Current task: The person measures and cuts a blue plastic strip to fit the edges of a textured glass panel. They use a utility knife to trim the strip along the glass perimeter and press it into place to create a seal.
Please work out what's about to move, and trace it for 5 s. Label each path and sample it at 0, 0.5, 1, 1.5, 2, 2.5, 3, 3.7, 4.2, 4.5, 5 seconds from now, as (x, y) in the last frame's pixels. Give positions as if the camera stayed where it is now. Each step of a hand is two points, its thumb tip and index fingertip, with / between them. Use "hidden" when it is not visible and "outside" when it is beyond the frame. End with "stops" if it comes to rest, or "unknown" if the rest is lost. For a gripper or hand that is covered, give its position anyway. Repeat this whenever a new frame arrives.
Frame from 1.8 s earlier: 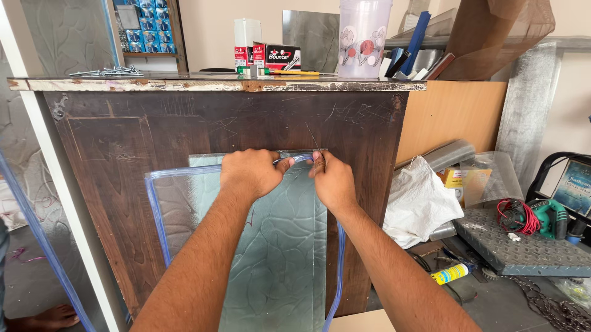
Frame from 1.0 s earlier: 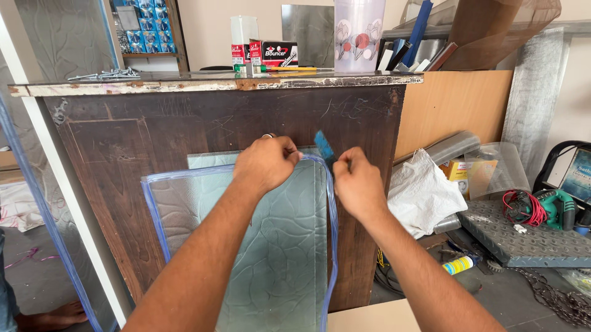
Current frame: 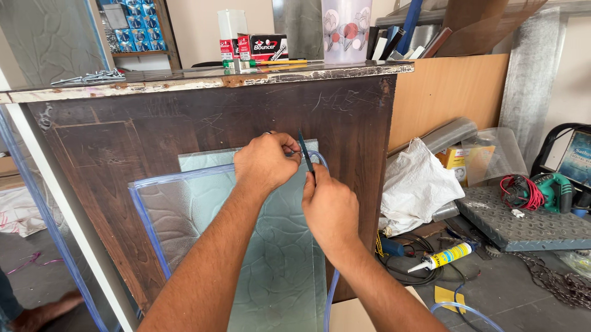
blue translucent plastic strip: (314, 154) (315, 155) (301, 157) (323, 189) (322, 192) (323, 188) (323, 199) (307, 156) (304, 150) (315, 152) (311, 149)
blue and black knife blade: (307, 155) (307, 157) (305, 151) (312, 153) (304, 151) (311, 155) (302, 150) (315, 133) (311, 142) (306, 156) (300, 148)
right hand: (309, 175)/(314, 169) (312, 178)/(316, 174) (309, 164)/(314, 171) (320, 163)/(321, 166) (309, 158)/(314, 155) (318, 164)/(322, 168) (312, 160)/(315, 163) (326, 153)/(318, 146) (315, 159)/(320, 165) (311, 173)/(319, 180) (304, 163)/(312, 172)

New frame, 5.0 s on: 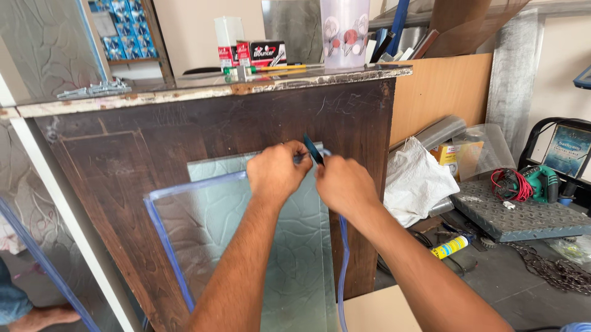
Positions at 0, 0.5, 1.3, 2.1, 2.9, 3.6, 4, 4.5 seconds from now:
blue translucent plastic strip: (323, 152) (309, 160) (332, 197) (317, 158) (311, 154) (326, 184) (324, 171) (321, 167)
blue and black knife blade: (314, 151) (311, 149) (314, 152) (326, 137) (316, 148) stops
right hand: (318, 165)/(325, 174) (317, 164)/(325, 173) (322, 168)/(328, 177) (328, 157)/(331, 156) (327, 165)/(325, 158) (319, 157)/(323, 160) (322, 159)/(324, 166) (321, 153)/(318, 164)

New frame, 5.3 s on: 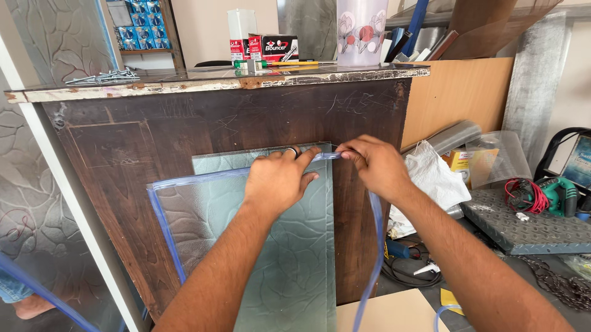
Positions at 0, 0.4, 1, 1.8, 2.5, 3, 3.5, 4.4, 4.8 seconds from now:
textured glass panel with blue edging: (263, 256) (263, 261) (265, 261) (259, 260) (262, 238) (256, 268) (298, 315) (312, 323) (316, 322)
blue translucent plastic strip: (329, 156) (324, 167) (321, 164) (327, 201) (334, 201) (269, 220) (221, 299) (212, 308) (214, 318)
blue and black knife blade: (351, 151) (339, 189) (341, 166) (340, 219) (342, 194) (278, 222) (214, 309) (210, 309) (238, 306)
left hand: (316, 177)/(315, 148) (315, 179)/(314, 152) (310, 178)/(310, 150) (270, 192)/(253, 168) (250, 182)/(235, 175) (194, 269)/(180, 276) outside (189, 328)/(191, 303) outside/(189, 303)
right hand: (344, 153)/(342, 149) (333, 188)/(334, 184) (328, 175)/(321, 170) (329, 228)/(319, 228) (331, 209)/(328, 210) (302, 235)/(290, 225) (240, 300)/(235, 296) (233, 306)/(227, 302) (238, 326)/outside

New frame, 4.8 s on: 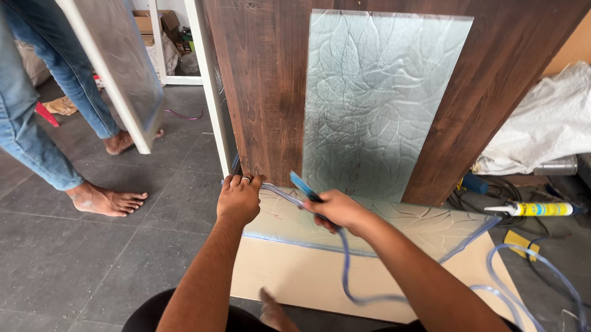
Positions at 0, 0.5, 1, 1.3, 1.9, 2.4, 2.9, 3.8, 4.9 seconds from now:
textured glass panel with blue edging: (374, 226) (357, 221) (349, 212) (352, 215) (348, 217) (351, 216) (352, 215) (339, 218) (316, 216)
blue translucent plastic strip: (282, 194) (310, 175) (313, 174) (317, 174) (324, 182) (344, 184) (354, 185) (340, 188) (338, 185)
blue and black knife blade: (306, 188) (337, 159) (335, 162) (331, 155) (340, 177) (371, 173) (380, 181) (358, 185) (364, 174)
left hand: (255, 198)/(260, 177) (283, 201)/(280, 178) (299, 196)/(293, 176) (301, 200)/(289, 184) (315, 201)/(313, 178) (320, 204)/(304, 193) (339, 200)/(336, 176) (324, 205)/(313, 196) (322, 202)/(313, 188)
right hand: (304, 204)/(309, 215) (337, 169)/(337, 172) (335, 168)/(334, 170) (331, 160)/(334, 166) (334, 179)/(336, 179) (373, 184)/(370, 183) (374, 184)/(372, 181) (358, 189)/(359, 186) (360, 177)/(358, 178)

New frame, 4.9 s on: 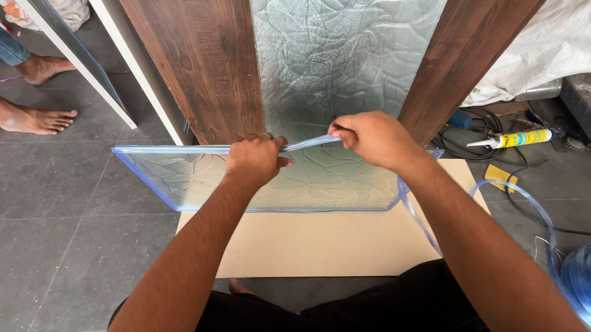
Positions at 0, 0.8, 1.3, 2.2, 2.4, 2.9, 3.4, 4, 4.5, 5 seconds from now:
textured glass panel with blue edging: (286, 183) (288, 186) (264, 179) (283, 170) (285, 170) (293, 181) (288, 188) (297, 189) (293, 187) (304, 184)
blue translucent plastic strip: (309, 143) (331, 152) (347, 143) (377, 142) (387, 146) (409, 145) (421, 152) (434, 156) (433, 157) (454, 152)
blue and black knife blade: (340, 128) (355, 139) (381, 136) (404, 136) (419, 144) (445, 134) (424, 143) (442, 149) (436, 150) (484, 147)
left hand: (291, 165)/(279, 148) (316, 162)/(299, 149) (331, 166)/(320, 136) (357, 163)/(347, 132) (360, 160)/(348, 132) (380, 169)/(370, 137) (405, 171)/(394, 145) (422, 174)/(410, 160) (422, 175)/(413, 160) (436, 155)/(432, 149)
right hand: (335, 132)/(333, 133) (360, 152)/(364, 164) (375, 140)/(377, 131) (412, 141)/(411, 129) (425, 152)/(421, 141) (445, 139)/(442, 131) (448, 152)/(441, 141) (453, 155)/(448, 144) (455, 157)/(447, 146) (474, 164)/(463, 165)

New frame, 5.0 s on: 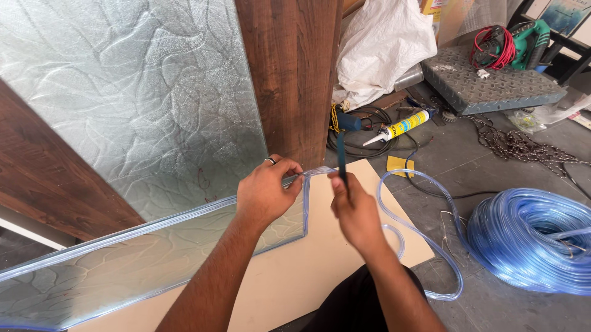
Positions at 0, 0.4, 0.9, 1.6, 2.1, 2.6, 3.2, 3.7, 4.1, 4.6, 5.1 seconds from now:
textured glass panel with blue edging: (157, 258) (159, 260) (157, 260) (154, 265) (147, 262) (146, 262) (143, 268) (145, 264) (142, 263) (143, 266) (145, 269)
blue translucent plastic strip: (317, 172) (325, 171) (324, 171) (328, 176) (326, 174) (326, 174) (325, 177) (323, 178) (322, 178) (299, 197) (304, 197)
blue and black knife blade: (342, 159) (315, 176) (307, 176) (305, 167) (312, 176) (308, 171) (308, 166) (311, 176) (310, 179) (303, 171) (306, 169)
right hand: (336, 179)/(332, 180) (320, 195)/(323, 196) (313, 199)/(319, 203) (312, 187)/(317, 194) (315, 199)/(323, 204) (313, 195)/(320, 199) (312, 188)/(319, 192) (319, 197)/(324, 190) (316, 196)/(320, 188) (312, 187)/(315, 187) (314, 187)/(319, 186)

